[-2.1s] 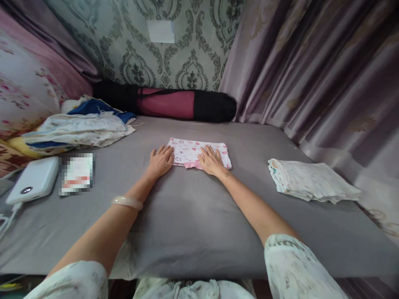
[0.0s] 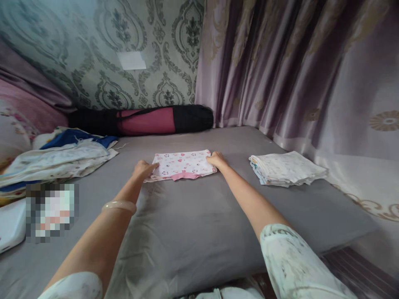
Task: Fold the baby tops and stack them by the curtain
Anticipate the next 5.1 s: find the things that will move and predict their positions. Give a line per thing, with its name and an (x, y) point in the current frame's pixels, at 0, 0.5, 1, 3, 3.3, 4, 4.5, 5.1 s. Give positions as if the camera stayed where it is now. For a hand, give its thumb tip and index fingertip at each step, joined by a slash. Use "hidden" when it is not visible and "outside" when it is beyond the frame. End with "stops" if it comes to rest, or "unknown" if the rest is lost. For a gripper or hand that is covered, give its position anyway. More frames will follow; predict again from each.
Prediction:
pink patterned baby top: (183, 164) (183, 164) (182, 164) (309, 160) (306, 159) (291, 162) (297, 163) (297, 165)
left hand: (158, 165)/(152, 170) (159, 165)/(155, 167) (158, 165)/(155, 167) (260, 155)/(254, 157) (272, 158)/(265, 160) unknown

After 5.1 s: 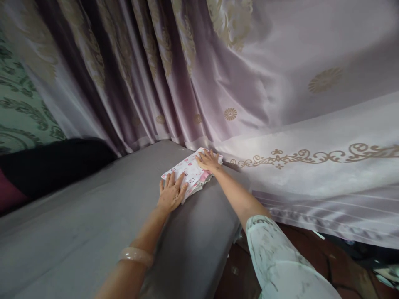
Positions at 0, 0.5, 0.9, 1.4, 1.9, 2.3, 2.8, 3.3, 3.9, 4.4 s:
left hand: (186, 184)/(183, 174) (187, 189)/(183, 178) (167, 200)/(162, 188) (122, 226)/(117, 214) (32, 281)/(30, 271) outside outside unknown
right hand: (196, 156)/(199, 153) (195, 157)/(198, 153) (176, 168)/(178, 162) (175, 170)/(178, 169) (149, 182)/(147, 178) (87, 226)/(88, 228) (50, 265)/(55, 264) (46, 269)/(52, 265) stops

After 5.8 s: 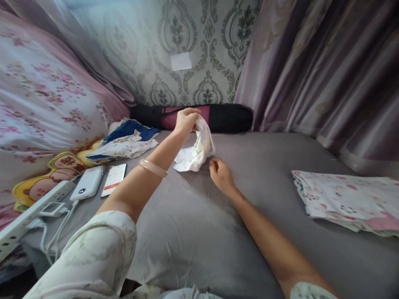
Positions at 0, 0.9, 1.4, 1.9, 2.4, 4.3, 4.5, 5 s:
white baby top with blue trim: (198, 148) (210, 147) (212, 155) (218, 162) (216, 163) (217, 135) (217, 137) (218, 134)
left hand: (198, 117)/(201, 112) (208, 121)/(209, 108) (194, 133)/(193, 135) (196, 143)/(197, 149) (197, 144)/(196, 143) (191, 110)/(190, 114) (190, 111)/(188, 114) (192, 108)/(190, 112)
right hand: (212, 163)/(209, 165) (234, 151)/(231, 148) (251, 141)/(244, 139) (247, 147)/(244, 145) (240, 146)/(240, 147) (249, 108)/(247, 114) (246, 110)/(246, 117) (244, 109)/(243, 116)

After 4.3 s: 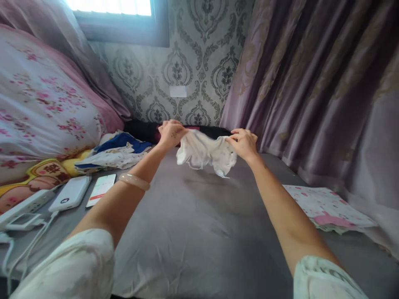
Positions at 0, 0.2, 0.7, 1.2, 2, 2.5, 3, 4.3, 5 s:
white baby top with blue trim: (205, 152) (205, 154) (206, 151) (203, 159) (201, 167) (201, 196) (201, 201) (200, 192) (198, 182)
left hand: (187, 131)/(186, 134) (186, 132)/(185, 134) (189, 130)/(186, 132) (186, 133)/(185, 135) (177, 132)/(176, 134) (186, 162)/(181, 165) (186, 172)/(185, 174) (189, 165)/(187, 165) (190, 160)/(188, 160)
right hand: (230, 133)/(229, 137) (228, 134)/(228, 139) (226, 133)/(226, 138) (226, 135)/(226, 141) (230, 139)/(231, 142) (217, 169)/(222, 172) (217, 176)/(219, 179) (212, 169)/(213, 169) (210, 163)/(211, 163)

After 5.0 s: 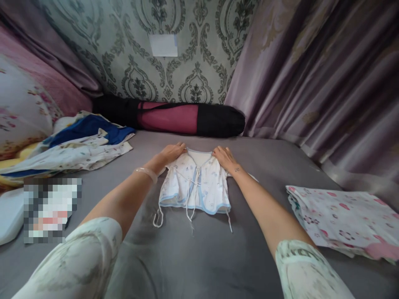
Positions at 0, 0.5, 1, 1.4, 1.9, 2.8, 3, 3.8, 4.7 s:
left hand: (187, 151)/(184, 150) (190, 153)/(191, 150) (216, 167)/(218, 165) stops
right hand: (213, 155)/(214, 154) (224, 152)/(222, 153) (241, 180)/(241, 170) (254, 171)/(244, 169) (260, 170)/(255, 168) (253, 164)/(253, 162) (256, 165)/(256, 164) (221, 166)/(224, 160) (234, 159)/(229, 160)

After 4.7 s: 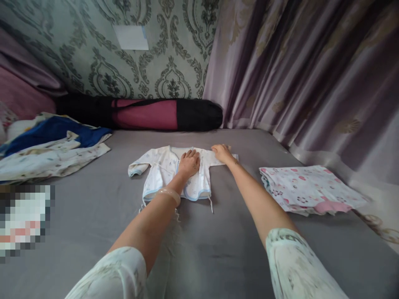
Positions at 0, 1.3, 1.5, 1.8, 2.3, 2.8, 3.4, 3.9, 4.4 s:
left hand: (198, 159)/(200, 155) (198, 159)/(199, 154) (198, 159)/(199, 154) (196, 160)/(196, 154) (155, 157)/(155, 152) (137, 166)/(134, 169) (126, 159)/(132, 156) (115, 161)/(116, 161) (119, 158)/(119, 158)
right hand: (214, 149)/(211, 151) (205, 154)/(204, 149) (204, 157)/(204, 151) (213, 154)/(216, 148) (216, 154)/(220, 149) (164, 152)/(161, 150) (158, 156)/(161, 149) stops

